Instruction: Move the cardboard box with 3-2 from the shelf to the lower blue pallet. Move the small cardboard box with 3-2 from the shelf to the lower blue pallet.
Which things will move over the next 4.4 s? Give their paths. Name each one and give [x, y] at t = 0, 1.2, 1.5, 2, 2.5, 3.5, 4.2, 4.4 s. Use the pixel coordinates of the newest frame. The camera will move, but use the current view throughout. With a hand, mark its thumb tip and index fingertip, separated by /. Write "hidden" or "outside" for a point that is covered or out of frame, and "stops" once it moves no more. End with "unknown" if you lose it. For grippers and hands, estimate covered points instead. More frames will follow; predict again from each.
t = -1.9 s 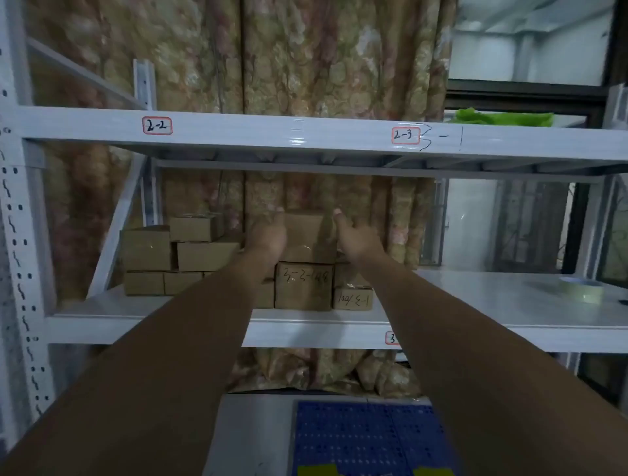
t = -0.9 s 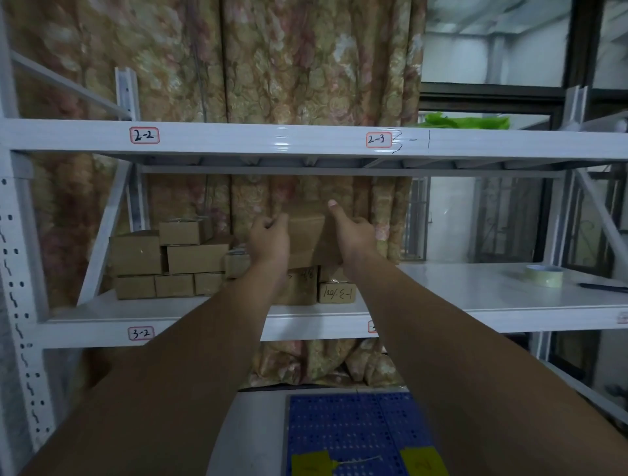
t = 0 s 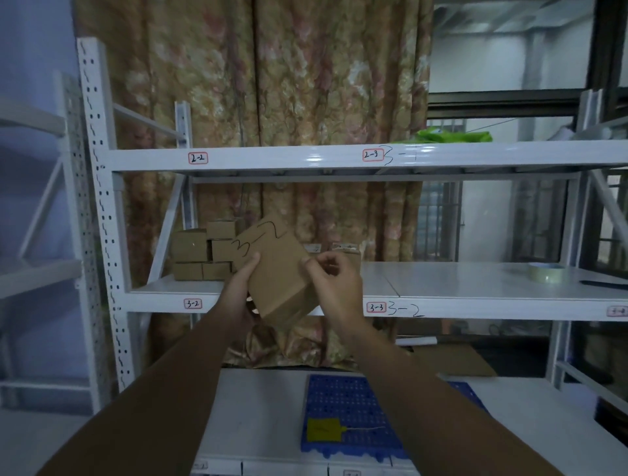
long cardboard box marked 3-2: [278, 270] [334, 426] [339, 406] [327, 379] stops
left hand: [264, 253]/[274, 263] [313, 407]/[316, 407] [319, 398]/[321, 397] [310, 371]/[309, 371] [306, 370]/[305, 371] [308, 376]/[298, 365] unknown
right hand: [305, 260]/[312, 261] [351, 405]/[353, 408] [356, 400]/[354, 407] [342, 370]/[342, 372] [337, 371]/[339, 371] [322, 368]/[333, 363] unknown

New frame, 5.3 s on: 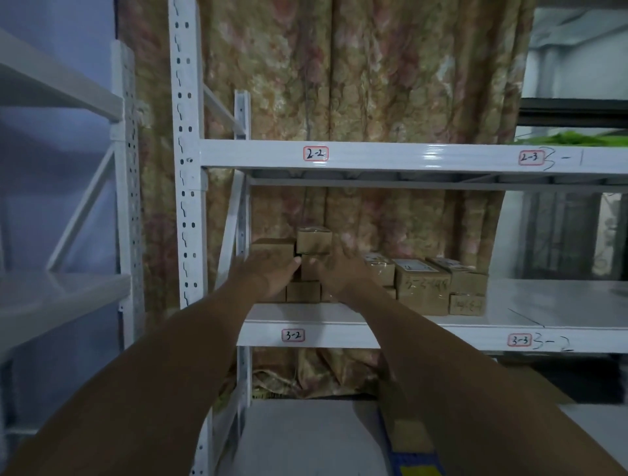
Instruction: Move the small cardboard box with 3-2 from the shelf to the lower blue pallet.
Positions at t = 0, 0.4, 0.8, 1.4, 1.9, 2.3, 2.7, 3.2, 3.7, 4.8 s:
small labelled cardboard box marked 3-2: [314, 240] [314, 240] [317, 233] [354, 235] [499, 278] outside [618, 449] [481, 411] [458, 418] [437, 416]
left hand: [299, 255]/[287, 257] [307, 231]/[298, 236] [308, 230]/[303, 228] [340, 222]/[339, 242] [484, 281]/[477, 285] outside/[627, 384] [604, 434]/[592, 447] [474, 418]/[473, 426] [454, 425]/[465, 429] [460, 442]/[445, 423]
right hand: [312, 259]/[334, 237] [312, 226]/[330, 235] [324, 224]/[331, 229] [373, 223]/[373, 230] [538, 278]/[528, 286] outside outside [505, 413]/[507, 428] [478, 427]/[479, 433] [457, 424]/[454, 429]

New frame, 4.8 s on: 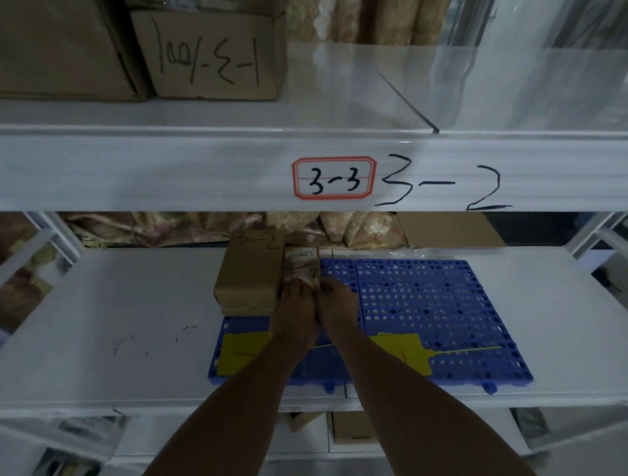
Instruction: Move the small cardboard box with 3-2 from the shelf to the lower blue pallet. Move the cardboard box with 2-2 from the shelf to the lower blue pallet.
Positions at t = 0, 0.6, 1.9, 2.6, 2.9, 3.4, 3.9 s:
right hand: [318, 286]/[312, 292] [317, 283]/[321, 281] unknown

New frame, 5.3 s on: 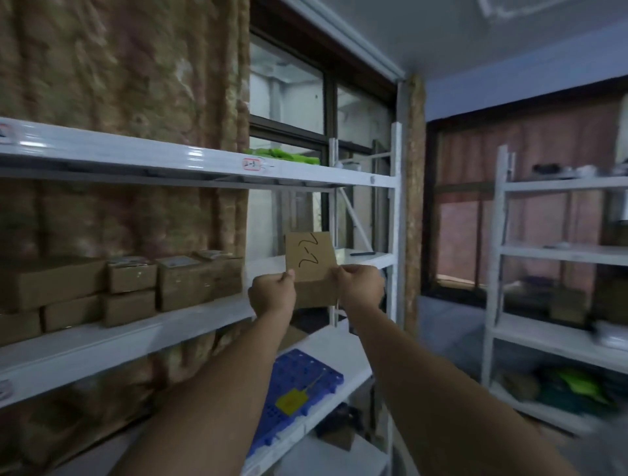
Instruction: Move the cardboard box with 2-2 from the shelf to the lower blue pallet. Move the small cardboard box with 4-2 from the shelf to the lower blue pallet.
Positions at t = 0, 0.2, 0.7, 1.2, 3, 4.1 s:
cardboard box marked 2-2: [311, 268] [364, 287] [361, 339] [280, 354] [248, 377] hidden
left hand: [291, 267]/[292, 283] [345, 284]/[343, 295] [345, 336]/[348, 349] [267, 355]/[269, 369] [246, 376]/[240, 375] outside
right hand: [338, 267]/[332, 271] [393, 288]/[387, 292] [384, 333]/[382, 336] [301, 347]/[297, 347] [263, 370]/[262, 368] outside

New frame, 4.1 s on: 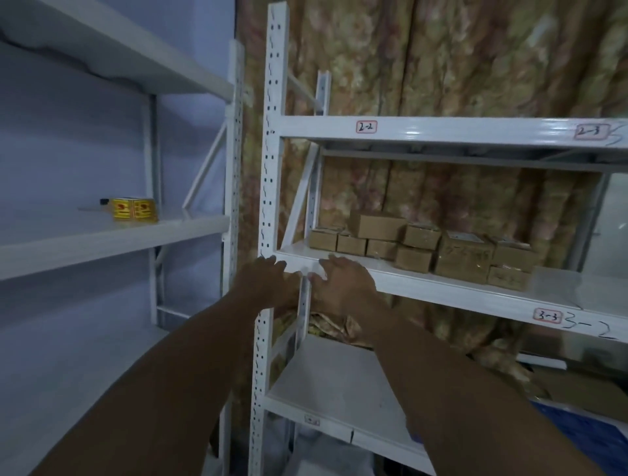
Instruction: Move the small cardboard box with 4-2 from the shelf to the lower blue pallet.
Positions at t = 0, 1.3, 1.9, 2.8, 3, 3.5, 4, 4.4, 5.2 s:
small labelled cardboard box marked 4-2: [323, 238] [323, 238] [318, 232] [340, 202] [374, 201] [553, 271] outside outside [479, 364]
left hand: [299, 271]/[281, 267] [306, 223]/[312, 229] [309, 220]/[308, 231] [321, 207]/[321, 208] [353, 203]/[355, 204] [515, 269]/[516, 279] outside [606, 418]/[597, 427] [468, 355]/[465, 360]
right hand: [312, 272]/[322, 260] [319, 236]/[329, 235] [315, 236]/[320, 235] [349, 211]/[351, 212] [383, 208]/[387, 209] [578, 286]/[583, 288] outside outside [496, 360]/[498, 368]

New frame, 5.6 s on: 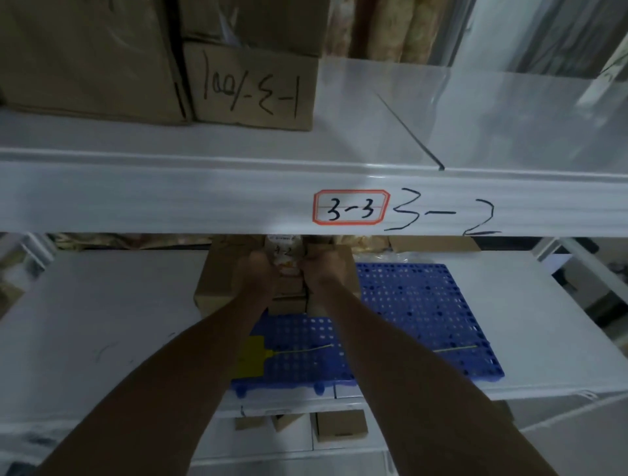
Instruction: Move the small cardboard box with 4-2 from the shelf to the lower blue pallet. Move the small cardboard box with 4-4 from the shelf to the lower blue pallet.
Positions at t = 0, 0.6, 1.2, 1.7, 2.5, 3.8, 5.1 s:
long cardboard box marked 3-2: [224, 278] [224, 278] [237, 275] stops
cardboard box marked 2-2: [339, 278] [339, 278] [327, 278] [320, 288] stops
left hand: [272, 263]/[270, 272] [250, 255]/[239, 257] [226, 274]/[211, 263] [215, 263]/[198, 252] unknown
right hand: [305, 261]/[304, 267] [331, 258]/[342, 250] [345, 273]/[357, 266] [298, 254]/[307, 233] unknown

